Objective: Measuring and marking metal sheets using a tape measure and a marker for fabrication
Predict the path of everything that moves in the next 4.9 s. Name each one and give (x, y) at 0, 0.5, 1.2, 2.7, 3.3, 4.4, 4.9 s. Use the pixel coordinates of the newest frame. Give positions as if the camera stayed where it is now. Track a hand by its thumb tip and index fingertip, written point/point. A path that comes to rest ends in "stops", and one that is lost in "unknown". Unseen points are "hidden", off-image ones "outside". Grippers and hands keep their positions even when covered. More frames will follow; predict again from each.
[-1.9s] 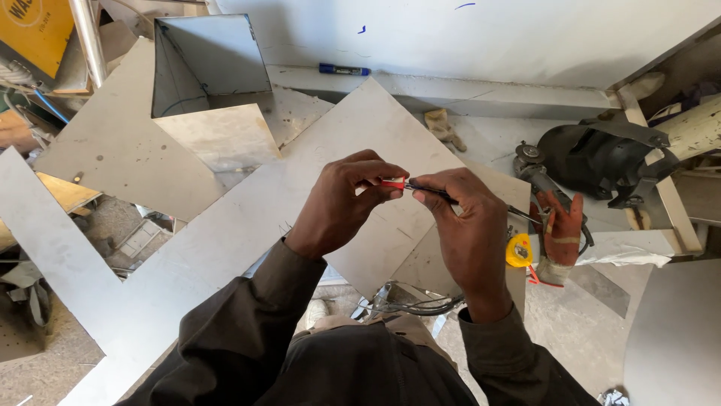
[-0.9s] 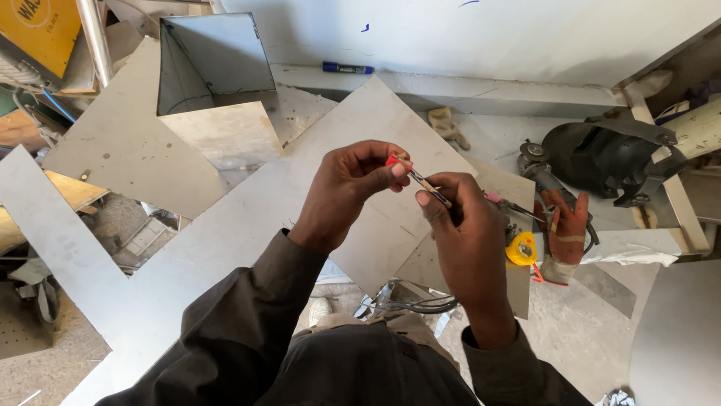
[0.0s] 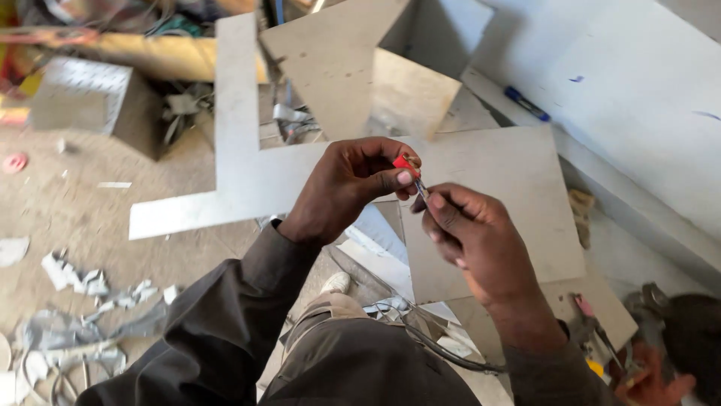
short dark blue pencil: (425, 195) (401, 256) (387, 292) (395, 261) (423, 276) (431, 280) (414, 272)
small red pencil sharpener: (406, 166) (361, 242) (351, 274) (347, 277) (358, 269) (380, 254) (393, 267)
left hand: (418, 176)/(420, 163) (380, 251)/(375, 233) (367, 287)/(364, 259) (355, 291)/(359, 263) (366, 280)/(368, 253) (393, 251)/(388, 268) (388, 255)/(392, 279)
right hand: (434, 194)/(416, 203) (396, 260)/(396, 255) (395, 282)/(372, 298) (401, 282)/(401, 265) (417, 280)/(418, 270) (408, 282)/(413, 260) (421, 285)/(416, 270)

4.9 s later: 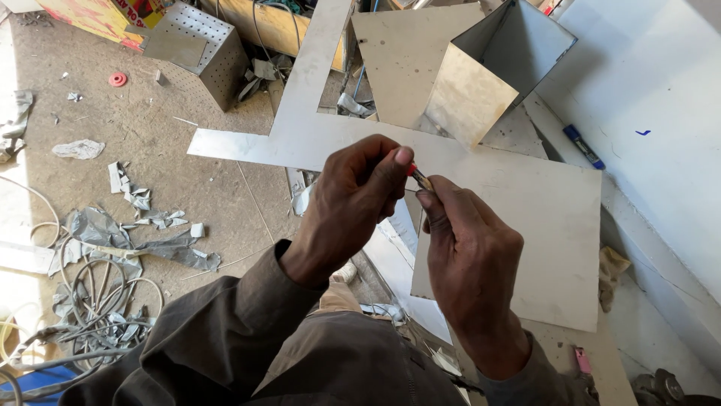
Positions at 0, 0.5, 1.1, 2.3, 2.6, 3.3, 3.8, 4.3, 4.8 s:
short dark blue pencil: (425, 184) (408, 175) (415, 172) (405, 182) (413, 177) (402, 171) (401, 166) (403, 172) (401, 165)
small red pencil sharpener: (409, 168) (386, 155) (391, 142) (397, 163) (391, 147) (382, 142) (383, 140) (384, 145) (381, 135)
left hand: (408, 150)/(404, 184) (384, 138)/(386, 165) (392, 135)/(398, 159) (392, 148)/(408, 168) (411, 146)/(382, 177) (386, 135)/(388, 163) (387, 133)/(390, 159) (389, 145)/(390, 157) (383, 128)/(384, 155)
right hand: (427, 194)/(427, 186) (408, 184)/(415, 175) (410, 176)/(415, 179) (415, 193)/(396, 214) (403, 183)/(409, 197) (408, 179)/(402, 198) (409, 175)/(403, 183) (402, 181)/(398, 191) (399, 173)/(403, 179)

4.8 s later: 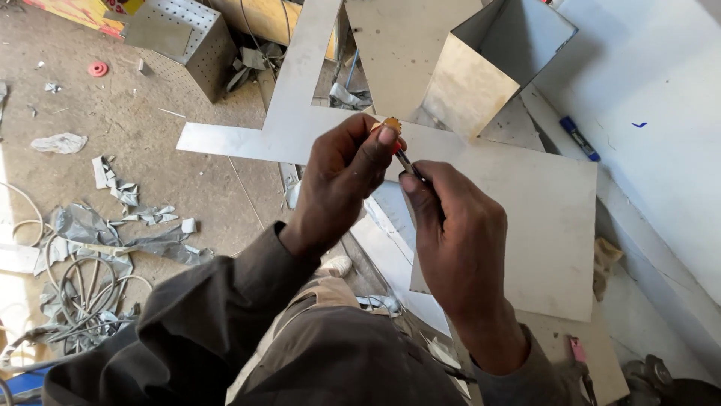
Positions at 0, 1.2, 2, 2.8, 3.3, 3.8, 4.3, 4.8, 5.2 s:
short dark blue pencil: (410, 168) (404, 176) (406, 171) (428, 170) (546, 169) (619, 272) (580, 378) outside hidden
small red pencil sharpener: (389, 136) hidden (356, 148) (373, 134) (493, 158) (580, 267) (561, 362) (625, 330) (625, 330)
left hand: (391, 130)/(391, 157) (360, 134)/(365, 120) (379, 145)/(386, 147) (382, 134)/(379, 113) (522, 152)/(537, 127) (606, 239)/(613, 248) (613, 235)/(612, 243) (624, 259)/(613, 266) (644, 280)/(638, 283)
right hand: (409, 178)/(411, 182) (410, 186)/(378, 203) (403, 182)/(391, 186) (426, 184)/(411, 177) (537, 177)/(513, 167) (604, 261)/(584, 261) (562, 356)/(563, 361) outside/(635, 390) (556, 401)/(570, 398)

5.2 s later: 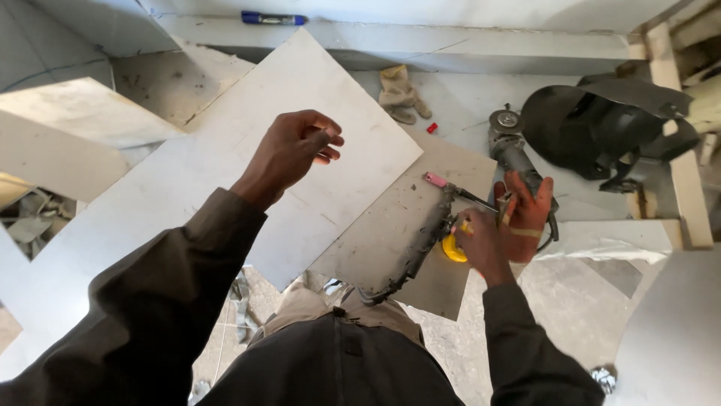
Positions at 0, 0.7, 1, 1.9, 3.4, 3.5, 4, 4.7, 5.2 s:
yellow tape measure: (455, 244) (454, 246) (458, 250) (421, 216) (605, 209) (598, 211) (562, 236) (565, 249) (589, 296)
left hand: (331, 133)/(340, 133) (230, 275)/(225, 269) (271, 270)/(267, 272) (395, 183)/(405, 198) (99, 312)/(103, 307) (202, 307)/(207, 306) (273, 286)/(269, 285) (275, 282)/(269, 283) (250, 289)/(239, 277)
right hand: (450, 231)/(460, 215) (445, 252)/(455, 223) (447, 259)/(464, 231) (403, 223)/(402, 183) (566, 169)/(565, 173) (571, 165)/(567, 173) (534, 203)/(541, 214) (541, 212)/(540, 227) (535, 276)/(540, 294)

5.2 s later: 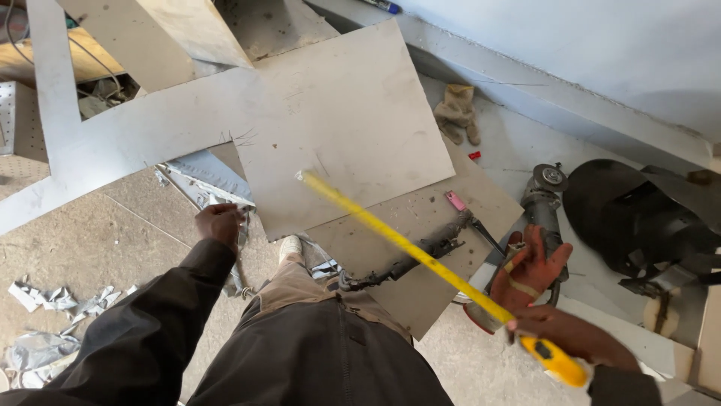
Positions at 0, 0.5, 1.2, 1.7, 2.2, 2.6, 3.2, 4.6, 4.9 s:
short dark blue pencil: hidden hidden hidden (491, 175) (443, 193) (436, 181) (475, 92) (443, 93) (461, 102)
yellow tape measure: (554, 360) (414, 299) (359, 230) (356, 106) (354, 12) (374, 6) (373, 8) (361, 7) (363, 6)
left hand: (243, 222)/(238, 207) (409, 195)/(410, 199) (404, 170)/(399, 189) (347, 106)/(340, 117) (393, 71)/(381, 76) (411, 68)/(388, 63) (401, 64)/(388, 56) (399, 69)/(384, 47) (399, 65)/(383, 50)
right hand: (510, 323)/(508, 344) (400, 248)/(384, 272) (414, 198)/(396, 203) (482, 154)/(483, 151) (443, 183)/(447, 182) (436, 174)/(444, 172) (469, 94)/(472, 98) (447, 83)/(440, 95) (467, 93)/(458, 104)

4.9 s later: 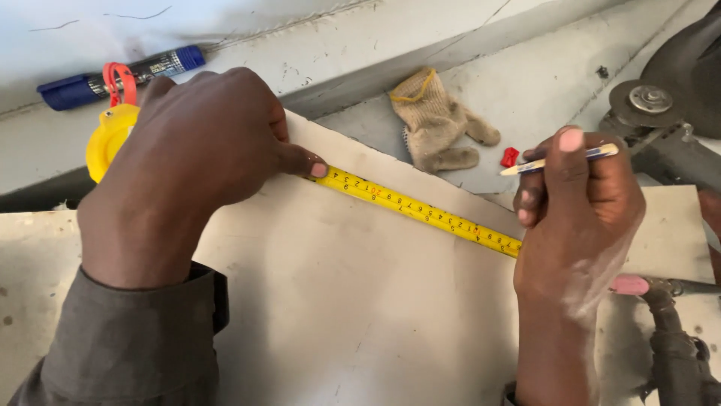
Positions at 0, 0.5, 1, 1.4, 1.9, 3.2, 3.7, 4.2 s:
short dark blue pencil: (559, 160) (489, 177) (461, 197) (460, 195) (468, 188) (461, 198) (544, 175) (559, 173)
left hand: (319, 174)/(262, 182) (316, 174)/(268, 171) (311, 178)/(267, 170) (308, 177)/(273, 161) (312, 181)/(272, 171) (305, 182)/(275, 173) (312, 182)/(266, 178) (322, 179)/(270, 173)
right hand: (571, 133)/(541, 163) (480, 167)/(473, 172) (447, 180)/(441, 205) (449, 180)/(445, 201) (451, 183)/(447, 184) (448, 185)/(440, 208) (536, 156)/(520, 158) (547, 157)/(525, 155)

